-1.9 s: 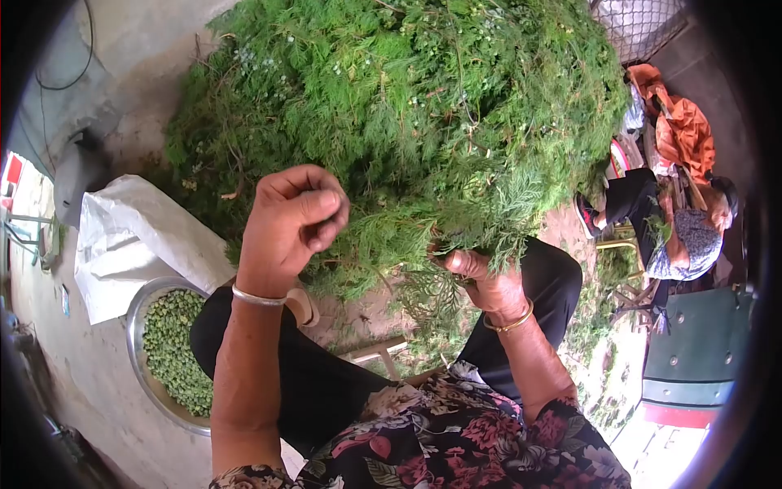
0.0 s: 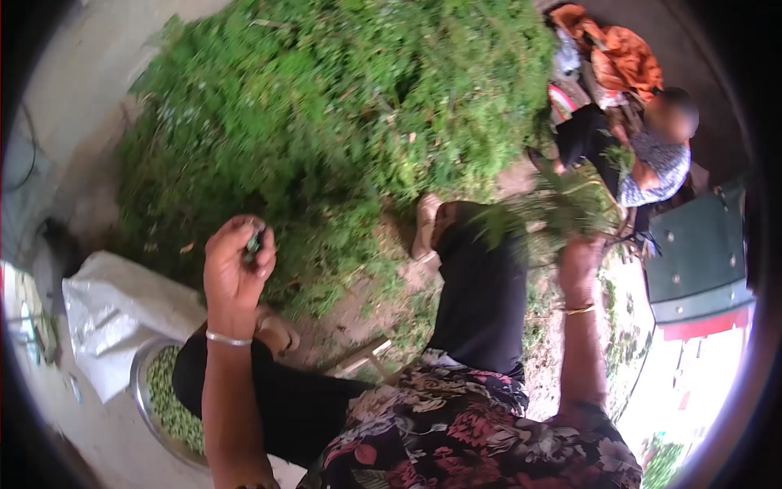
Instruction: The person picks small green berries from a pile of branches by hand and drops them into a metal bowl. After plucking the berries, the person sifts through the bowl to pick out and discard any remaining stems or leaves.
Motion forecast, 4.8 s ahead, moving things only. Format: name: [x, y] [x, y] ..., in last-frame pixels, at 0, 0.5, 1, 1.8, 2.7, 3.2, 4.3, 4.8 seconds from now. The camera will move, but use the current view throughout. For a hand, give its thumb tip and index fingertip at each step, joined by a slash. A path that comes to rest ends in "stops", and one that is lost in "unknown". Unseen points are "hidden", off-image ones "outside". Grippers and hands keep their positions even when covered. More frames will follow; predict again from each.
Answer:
long forked cypress branch: hidden hidden [304, 256] [239, 217] [245, 173] [319, 145] [312, 142] [287, 153]
handful of green berries: [253, 244] [207, 245] [194, 246] [193, 257] [265, 244] [321, 216] [282, 192] hidden
left hand: [243, 224]/[255, 225] [187, 217]/[204, 222] [172, 236]/[193, 225] [180, 228]/[186, 234] [268, 213]/[269, 217] [338, 207]/[339, 209] [276, 164]/[286, 164] [308, 178]/[302, 176]
right hand: [558, 251]/[566, 233] [461, 201]/[464, 180] [327, 274]/[335, 263] [322, 198]/[324, 211] [344, 271]/[361, 261] [330, 174]/[329, 181] [338, 173]/[342, 185] [325, 186]/[333, 199]

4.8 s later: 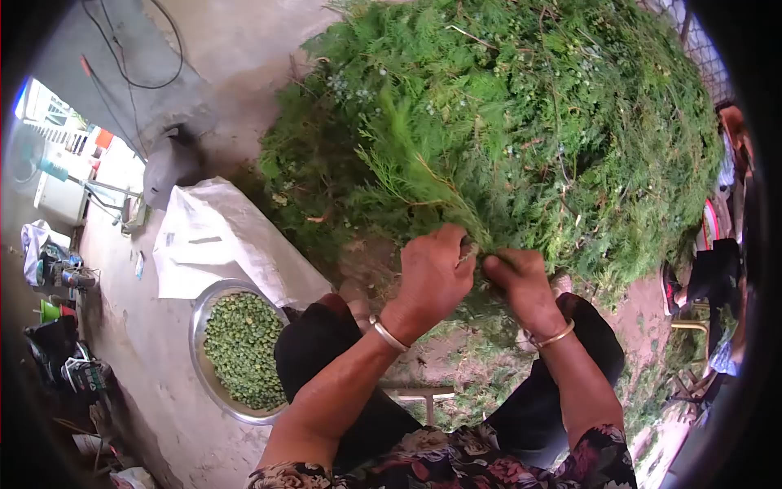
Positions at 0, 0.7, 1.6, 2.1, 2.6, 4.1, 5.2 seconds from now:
long forked cypress branch: [462, 208] [472, 208] [519, 204] [491, 221] [525, 217] [491, 233] [528, 215]
handful of green berries: hidden hidden hidden hidden [461, 275] hidden [327, 259]
left hand: [473, 248]/[467, 242] [486, 240]/[476, 244] [473, 228]/[479, 236] [491, 264]/[484, 262] [472, 258]/[482, 257] [492, 265]/[489, 264] [328, 221]/[337, 213]
right hand: [486, 261]/[486, 278] [495, 255]/[493, 270] [521, 246]/[522, 258] [505, 268]/[518, 280] [521, 260]/[522, 248] [498, 278]/[490, 278] [532, 263]/[527, 264]

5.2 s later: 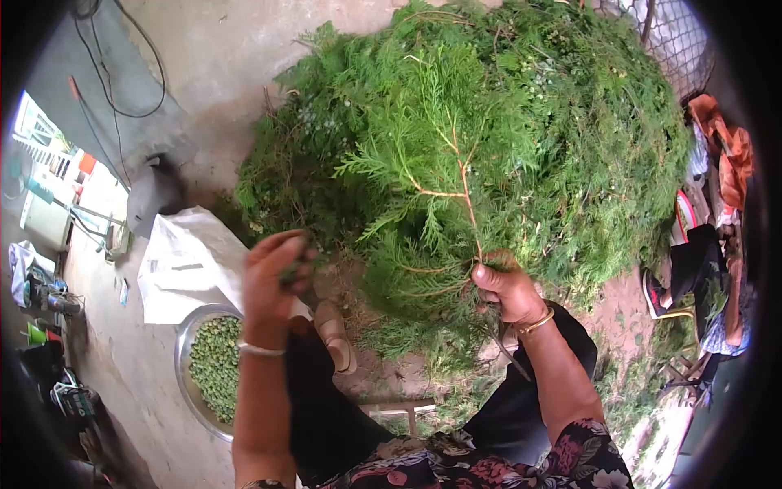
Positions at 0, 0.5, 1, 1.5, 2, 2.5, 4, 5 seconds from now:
long forked cypress branch: [469, 222] [493, 225] [487, 221] [487, 224] [468, 237] [497, 256] [481, 248] [481, 255]
left hand: [293, 238]/[301, 232] [190, 372]/[182, 365] [369, 296]/[370, 297] [466, 275]/[463, 272] [440, 263]/[431, 275] [386, 256]/[394, 254] [441, 271]/[446, 264] [447, 284]/[432, 297]
right hand: [475, 265]/[474, 268] [506, 231]/[503, 252] [495, 223]/[496, 249] [483, 237]/[482, 250] [455, 265]/[454, 268] [500, 244]/[502, 244] [483, 240]/[492, 247] [481, 239]/[496, 250]

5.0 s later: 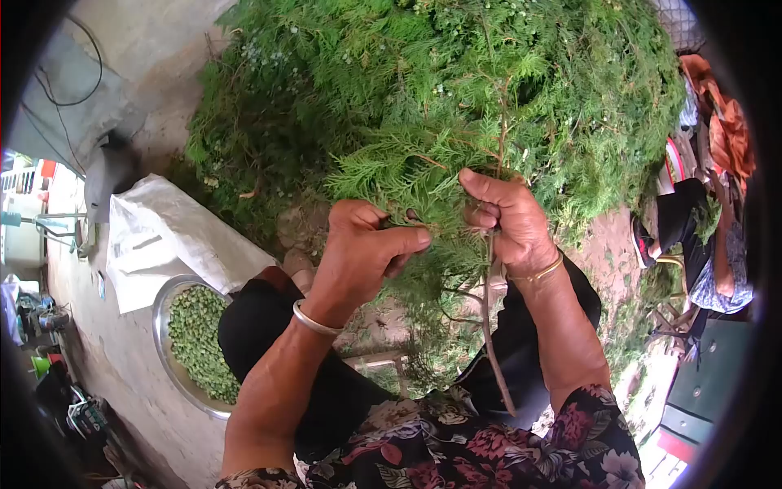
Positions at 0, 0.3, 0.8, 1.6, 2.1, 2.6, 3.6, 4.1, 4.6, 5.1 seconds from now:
long forked cypress branch: [467, 189] [492, 192] [521, 174] [436, 192] [436, 189] [464, 192] [500, 198] [488, 198] [510, 191] [474, 191]
handful of green berries: hidden hidden [406, 228] [398, 234] [385, 217] [402, 220] hidden hidden hidden hidden
left hand: [422, 231]/[404, 250] [389, 218]/[400, 212] [395, 197]/[418, 203] [406, 215]/[406, 201] [396, 206]/[394, 193] [413, 217]/[418, 206] [173, 331]/[158, 311] [407, 282]/[415, 261] [405, 263]/[402, 259] [432, 221]/[420, 246]
right hand: [465, 168]/[486, 182] [517, 150]/[528, 161] [538, 136]/[540, 147] [414, 235]/[430, 230] [419, 235]/[428, 232] [432, 209]/[447, 223] [564, 129]/[546, 130] [546, 124]/[509, 132] [580, 118]/[553, 121] [555, 127]/[534, 146]

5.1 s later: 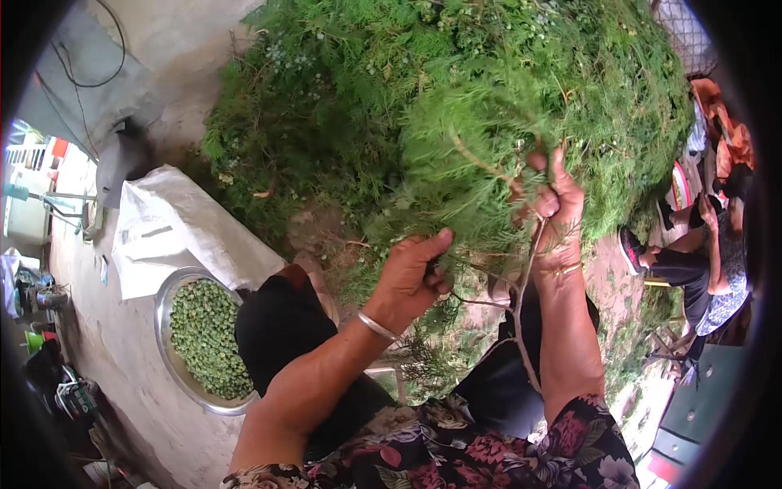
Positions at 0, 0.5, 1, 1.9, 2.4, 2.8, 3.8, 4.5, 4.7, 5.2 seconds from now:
long forked cypress branch: [489, 205] [405, 208] [444, 198] [432, 215] [432, 218] [452, 215] [425, 216] [425, 231] [436, 230] [434, 230]
left hand: [447, 231]/[435, 254] [434, 237]/[433, 248] [419, 249]/[416, 240] [417, 253]/[420, 227] [423, 248]/[418, 235] [358, 210]/[356, 207] [322, 192]/[326, 191] [403, 227]/[401, 229] [392, 206]/[392, 201] [423, 231]/[415, 217]
right hand: [567, 150]/[547, 166] [433, 237]/[441, 209] [451, 205]/[446, 206] [445, 213]/[456, 224] [444, 220]/[450, 228] [469, 211]/[479, 222] [438, 239]/[453, 238] [441, 222]/[444, 250] [443, 230]/[449, 250] [433, 243]/[442, 257]

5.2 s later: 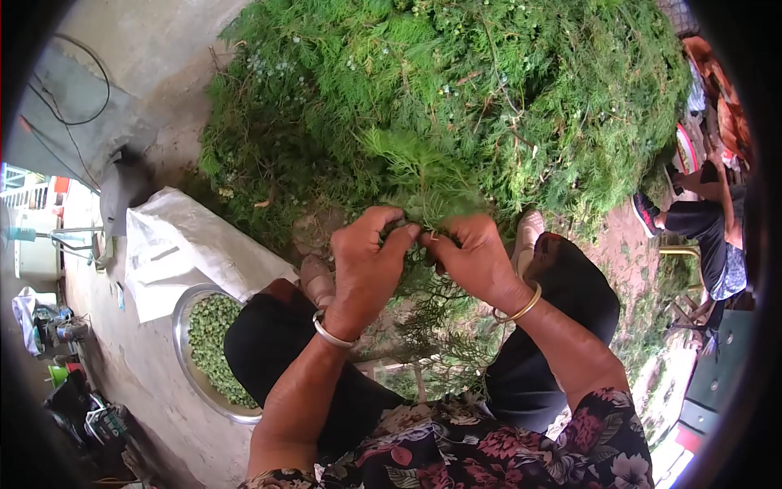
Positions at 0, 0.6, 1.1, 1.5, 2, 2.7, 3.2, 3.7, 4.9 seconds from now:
long forked cypress branch: [424, 226] [419, 239] [418, 248] [417, 237] [483, 196] [514, 182] [480, 184] [418, 189] [446, 230]
handful of green berries: hidden hidden hidden [329, 265] [240, 260] hidden hidden hidden hidden
left hand: [413, 229]/[403, 214] [381, 218]/[383, 206] [414, 241]/[407, 228] [344, 238]/[348, 226] [227, 232]/[232, 217] [188, 367]/[188, 362] [406, 206]/[420, 215] [403, 211]/[401, 195] [411, 223]/[416, 220]
right hand: [425, 239]/[437, 253] [438, 255]/[454, 256] [434, 260]/[441, 259] [445, 239]/[445, 236] [521, 159]/[498, 156] [543, 170]/[517, 160] [536, 196]/[505, 173] [493, 182]/[505, 172] [536, 162]/[517, 146]

